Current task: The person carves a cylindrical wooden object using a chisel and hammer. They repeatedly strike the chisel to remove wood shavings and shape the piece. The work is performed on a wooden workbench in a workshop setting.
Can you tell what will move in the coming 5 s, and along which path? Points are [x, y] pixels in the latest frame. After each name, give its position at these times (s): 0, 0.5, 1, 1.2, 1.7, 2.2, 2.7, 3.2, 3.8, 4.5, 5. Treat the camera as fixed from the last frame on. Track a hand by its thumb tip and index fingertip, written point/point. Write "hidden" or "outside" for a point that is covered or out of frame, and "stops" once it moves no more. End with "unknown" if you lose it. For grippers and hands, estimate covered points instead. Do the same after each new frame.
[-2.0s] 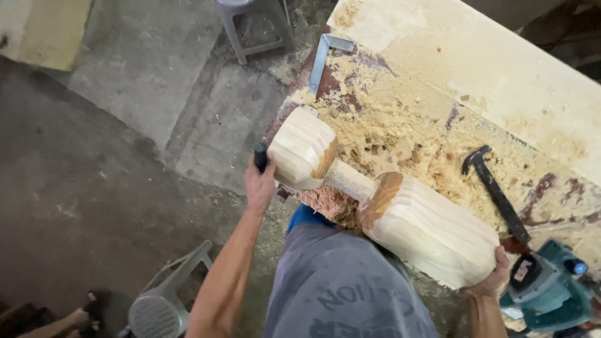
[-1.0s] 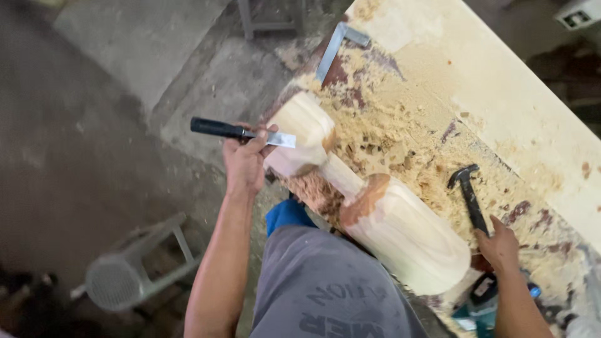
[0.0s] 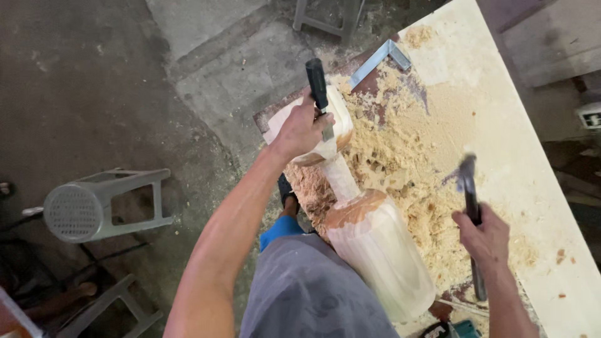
black-handled chisel: [321, 100] [329, 111] [330, 108] [329, 110] [332, 111] [334, 121] [335, 125] [312, 123] [325, 118] stops
black claw hammer: [474, 223] [439, 84] [416, 61] [423, 89] [427, 97] [449, 92] [427, 149] [461, 140] [405, 68] [419, 39] [380, 87]
left hand: [331, 117]/[319, 95] [334, 120]/[327, 102] [335, 121]/[327, 104] [335, 120]/[327, 102] [336, 124]/[327, 109] [337, 129]/[330, 117] [334, 142]/[332, 127] [324, 131]/[319, 120] [332, 125]/[322, 108] [331, 125]/[320, 115] [331, 129]/[320, 113]
right hand: [453, 216]/[461, 217] [420, 95]/[428, 31] [386, 74]/[361, 31] [390, 94]/[356, 50] [397, 90]/[371, 42] [408, 92]/[386, 61] [416, 125]/[411, 76] [447, 139]/[425, 84] [388, 73]/[353, 24] [400, 55]/[399, 36] [374, 91]/[335, 61]

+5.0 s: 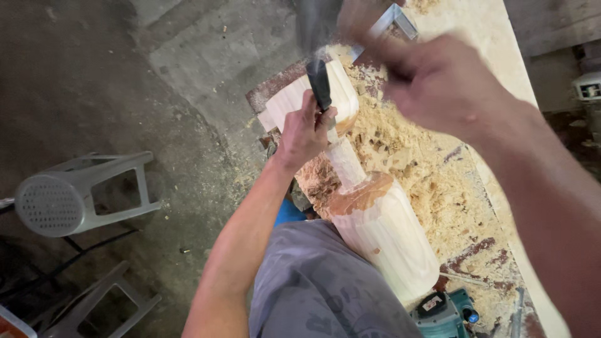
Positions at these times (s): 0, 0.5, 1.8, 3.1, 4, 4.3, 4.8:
black-handled chisel: [324, 101] [328, 111] [301, 103] [329, 115] [324, 144] [322, 152] [312, 105]
black claw hammer: [413, 80] [439, 88] [469, 149] [412, 110] [439, 156] [445, 140] [438, 120]
left hand: [331, 114]/[319, 96] [334, 117]/[325, 106] [314, 111]/[308, 102] [339, 124]/[330, 108] [342, 144]/[346, 138] [340, 165]/[341, 156] [323, 117]/[311, 98]
right hand: [398, 80]/[353, 41] [409, 71]/[393, 56] [454, 147]/[441, 101] [387, 107]/[323, 95] [407, 151]/[344, 132] [438, 145]/[399, 99] [423, 121]/[373, 80]

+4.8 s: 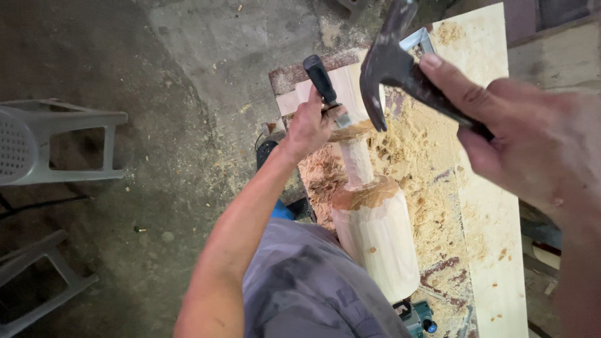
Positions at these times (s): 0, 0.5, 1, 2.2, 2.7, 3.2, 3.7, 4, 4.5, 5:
black-handled chisel: [330, 96] [336, 103] [336, 123] hidden hidden [338, 168] [270, 120] [312, 77] [333, 89] [310, 91]
black claw hammer: [488, 130] [417, 97] [446, 133] [428, 149] [457, 163] [439, 158] [367, 241] [362, 241] [417, 211] [489, 182]
left hand: [338, 110]/[330, 88] [342, 119]/[334, 90] [341, 129]/[341, 113] [341, 122]/[345, 107] [334, 134]/[341, 122] [333, 161]/[340, 153] [298, 130]/[281, 121] [335, 97]/[321, 77] [344, 106]/[339, 93] [327, 112]/[334, 94]
right hand: [467, 130]/[437, 76] [399, 95]/[353, 58] [402, 122]/[347, 93] [408, 144]/[376, 111] [404, 152]/[350, 125] [418, 160]/[406, 122] [360, 239]/[371, 236] [356, 237]/[366, 229] [405, 199]/[426, 165] [449, 140]/[434, 77]

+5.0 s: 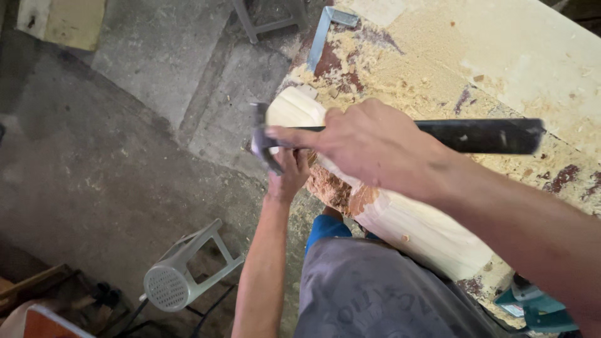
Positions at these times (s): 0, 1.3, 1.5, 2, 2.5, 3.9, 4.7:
black-handled chisel: [274, 152] [296, 138] [300, 135] [294, 135] [288, 135] hidden [287, 149]
black claw hammer: [399, 137] [409, 146] [381, 151] [412, 165] [433, 162] [401, 153] [431, 192]
left hand: [301, 150]/[291, 137] [321, 134]/[315, 129] [317, 137]/[312, 133] [325, 148]/[323, 145] [304, 124]/[303, 128] [325, 134]/[313, 123] [299, 128]/[296, 147]
right hand: [327, 141]/[260, 129] [356, 149]/[280, 137] [346, 159]/[275, 132] [368, 162]/[313, 152] [395, 160]/[353, 117] [376, 158]/[343, 123] [404, 189]/[379, 143]

